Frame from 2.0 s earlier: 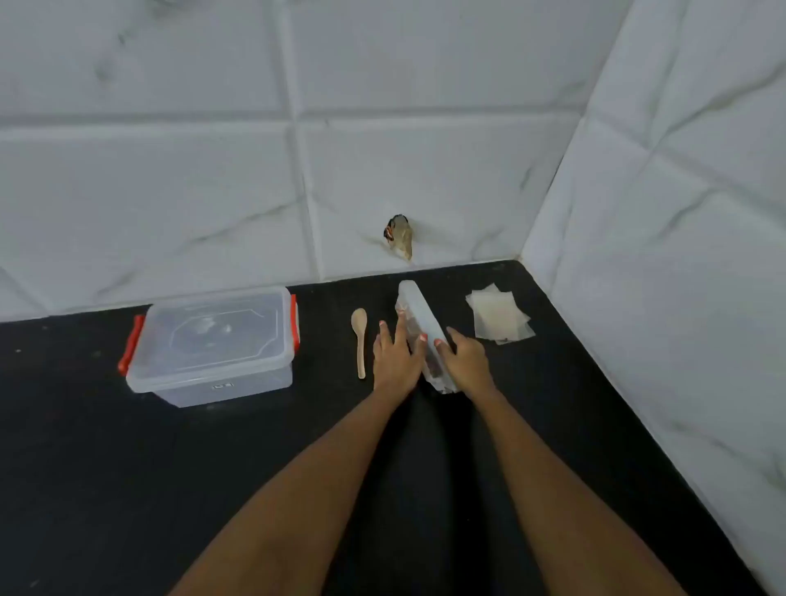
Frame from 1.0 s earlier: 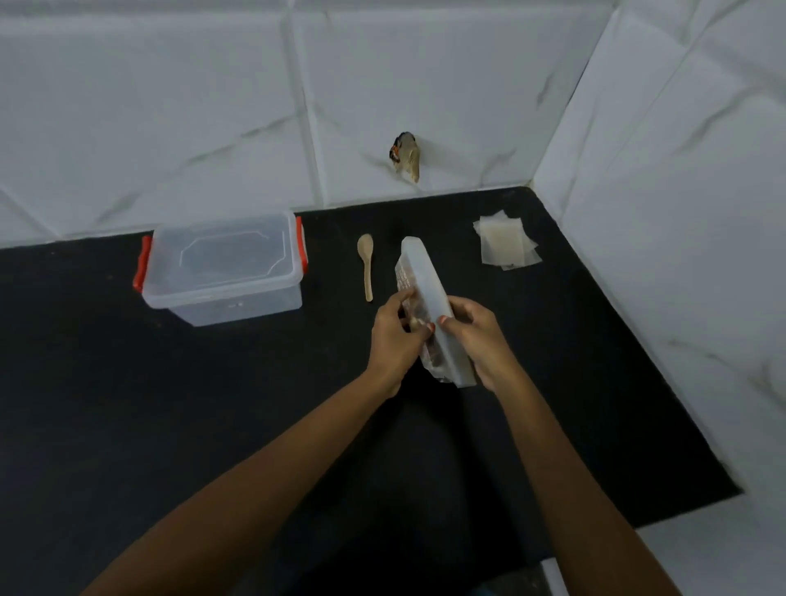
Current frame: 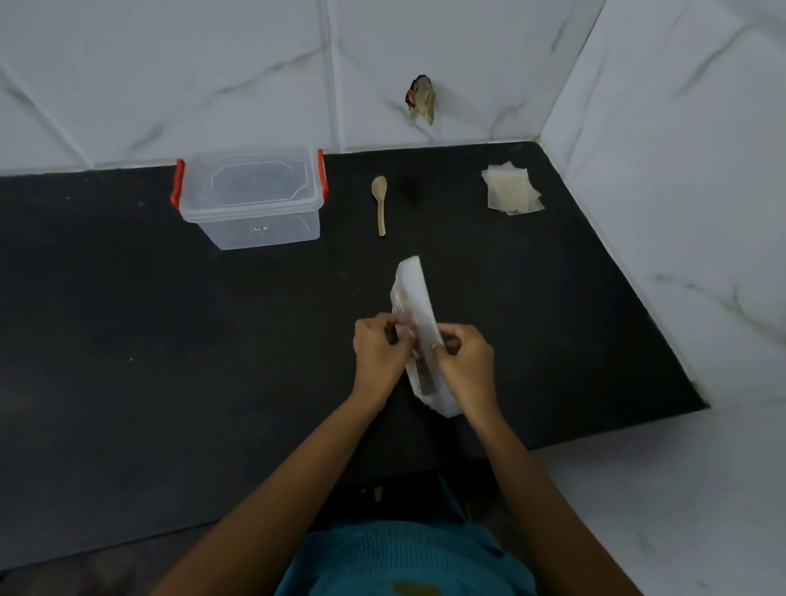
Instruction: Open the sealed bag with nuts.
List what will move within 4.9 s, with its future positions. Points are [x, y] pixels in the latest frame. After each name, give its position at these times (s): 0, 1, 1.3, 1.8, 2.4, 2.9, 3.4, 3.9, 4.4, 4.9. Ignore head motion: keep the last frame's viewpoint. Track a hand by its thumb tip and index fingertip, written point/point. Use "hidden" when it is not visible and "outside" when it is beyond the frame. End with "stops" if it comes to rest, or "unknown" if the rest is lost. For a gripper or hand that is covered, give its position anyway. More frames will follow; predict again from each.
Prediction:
clear zip bag of nuts with blue seal: [422, 335] [409, 326] [412, 332] [397, 306] [398, 320] [403, 330] [405, 328] [408, 320] [413, 323] [418, 316]
left hand: [412, 328]/[412, 318] [405, 290]/[403, 299] [396, 300]/[400, 300] [394, 282]/[390, 282] [391, 272]/[385, 279] [382, 290]/[389, 289] [393, 292]/[387, 292] [370, 294]/[362, 290] [334, 297]/[335, 286] [398, 273]/[391, 205]
right hand: [437, 340]/[432, 328] [399, 328]/[402, 326] [406, 320]/[414, 313] [383, 315]/[386, 313] [393, 304]/[395, 297] [394, 296]/[392, 289] [402, 291]/[400, 288] [454, 275]/[450, 266] [503, 265]/[497, 254] [473, 261]/[477, 260]

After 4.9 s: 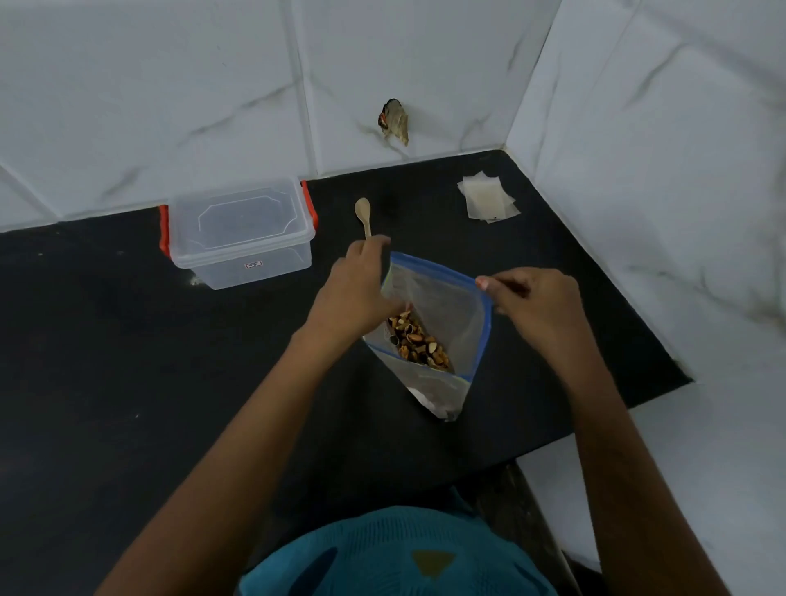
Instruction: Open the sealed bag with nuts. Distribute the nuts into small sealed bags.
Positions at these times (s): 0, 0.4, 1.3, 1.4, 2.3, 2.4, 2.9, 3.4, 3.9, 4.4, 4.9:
left hand: [406, 299]/[391, 233] [398, 260]/[397, 247] [376, 303]/[368, 299] [384, 305]/[381, 310] [373, 294]/[381, 282] [378, 306]/[382, 282] [392, 327]/[395, 318] [378, 317]/[381, 302] [359, 312]/[365, 336] [414, 323]/[419, 322] [425, 289]/[432, 284]
right hand: [477, 281]/[479, 277] [463, 374]/[480, 342] [496, 321]/[501, 313] [498, 317]/[495, 315] [512, 307]/[502, 305] [510, 307]/[502, 306] [494, 318]/[487, 321] [508, 323]/[505, 312] [513, 318]/[513, 320] [478, 308]/[470, 294] [488, 293]/[482, 284]

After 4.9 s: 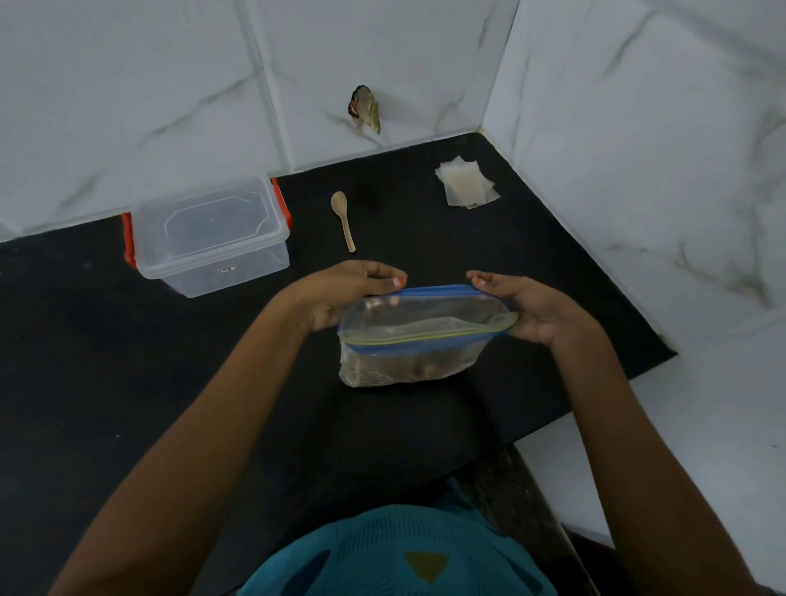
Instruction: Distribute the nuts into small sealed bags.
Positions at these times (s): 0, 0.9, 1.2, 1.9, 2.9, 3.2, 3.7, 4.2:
clear zip bag of nuts with blue seal: [420, 335] [425, 328] [426, 318] [428, 318] [436, 324] stops
left hand: [404, 284]/[411, 279] [348, 287]/[351, 279] [349, 295]/[349, 287] [350, 296]/[350, 292] [480, 283]/[494, 259] [504, 273]/[507, 270] [490, 261]/[495, 267] [391, 262]/[378, 236]
right hand: [469, 284]/[463, 275] [512, 296]/[515, 283] [508, 300]/[509, 299] [512, 293]/[488, 302] [492, 310]/[490, 298] [508, 304]/[528, 297] [504, 321]/[512, 313] [514, 304]/[506, 304]

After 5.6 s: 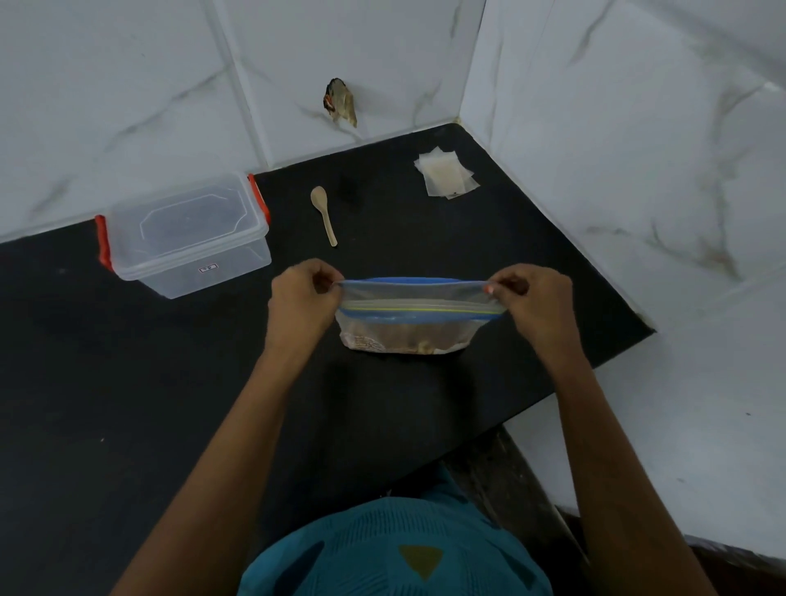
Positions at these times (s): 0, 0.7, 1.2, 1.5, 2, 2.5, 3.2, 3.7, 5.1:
left hand: [336, 279]/[340, 269] [349, 279]/[353, 269] [355, 282]/[363, 288] [357, 280]/[369, 274] [350, 312]/[348, 324] [345, 287]/[351, 282] [347, 305]/[358, 294] [349, 298]/[361, 288] [353, 304]/[334, 292]
right hand: [489, 284]/[488, 274] [494, 290]/[488, 274] [488, 293]/[481, 274] [495, 285]/[492, 268] [486, 302]/[487, 311] [494, 291]/[487, 290] [493, 306]/[485, 292] [481, 306]/[479, 287] [476, 302]/[491, 286]

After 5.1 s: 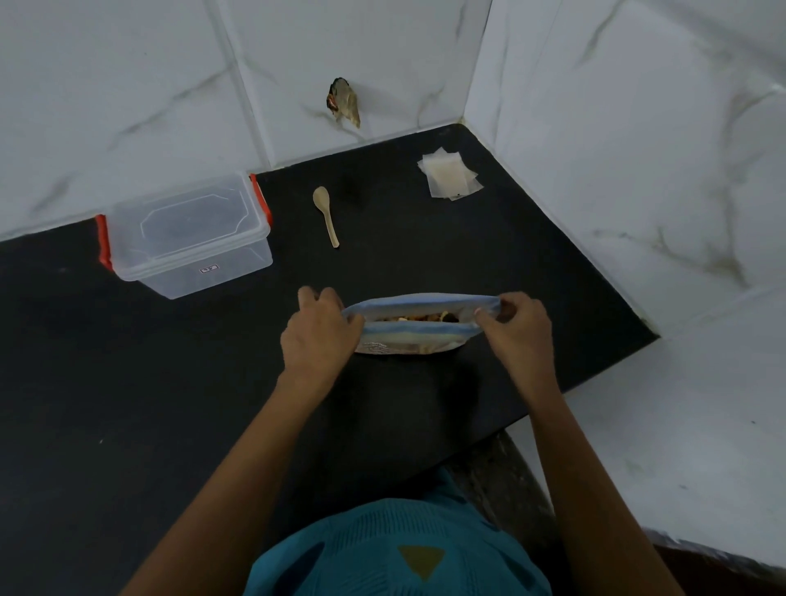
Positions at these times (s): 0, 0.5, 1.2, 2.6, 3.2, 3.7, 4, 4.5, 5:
left hand: [355, 308]/[336, 296] [346, 287]/[350, 271] [369, 299]/[374, 284] [358, 299]/[372, 281] [358, 324]/[365, 317] [353, 302]/[365, 295] [342, 294]/[369, 295] [353, 309]/[364, 302] [339, 289]/[368, 301]
right hand: [480, 307]/[495, 291] [510, 306]/[504, 298] [475, 305]/[476, 292] [493, 298]/[468, 285] [489, 317]/[482, 314] [488, 311]/[480, 301] [491, 312]/[472, 304] [484, 312]/[478, 308] [505, 291]/[475, 296]

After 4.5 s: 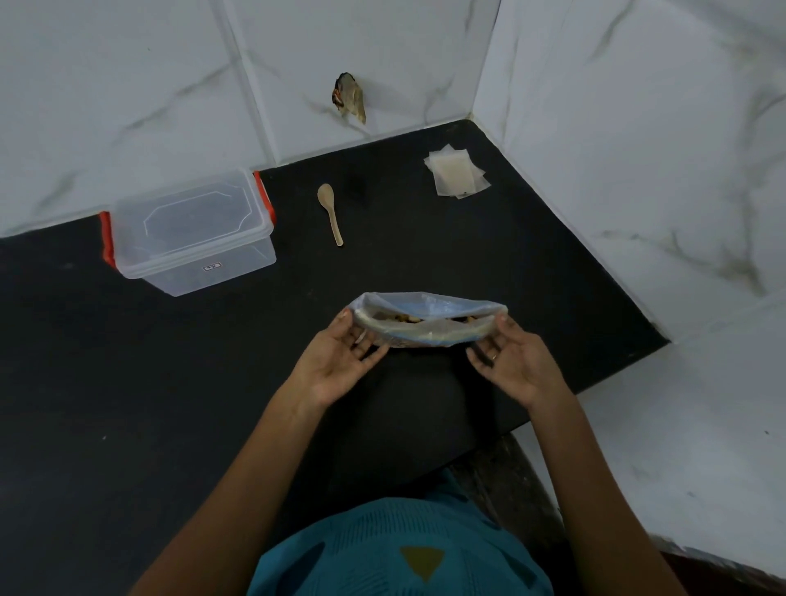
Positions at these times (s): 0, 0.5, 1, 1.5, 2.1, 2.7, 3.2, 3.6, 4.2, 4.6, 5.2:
clear zip bag of nuts with blue seal: [426, 321] [424, 325] [424, 330] [426, 327] [421, 341] [421, 328] [419, 341] [426, 332] stops
left hand: [355, 310]/[366, 303] [341, 290]/[370, 302] [369, 321]/[348, 303] [355, 294]/[360, 289] [396, 305]/[407, 297] [358, 309]/[349, 294] [354, 317]/[349, 303] [353, 314]/[357, 302] [360, 306]/[363, 294] [367, 310]/[379, 313] [362, 324]/[377, 310]
right hand: [488, 315]/[483, 310] [511, 294]/[480, 298] [489, 317]/[496, 307] [521, 305]/[509, 303] [468, 318]/[459, 306] [487, 319]/[497, 304] [493, 331]/[493, 324] [500, 317]/[498, 306] [500, 317]/[492, 306] [506, 324]/[502, 319] [491, 322]/[478, 306]

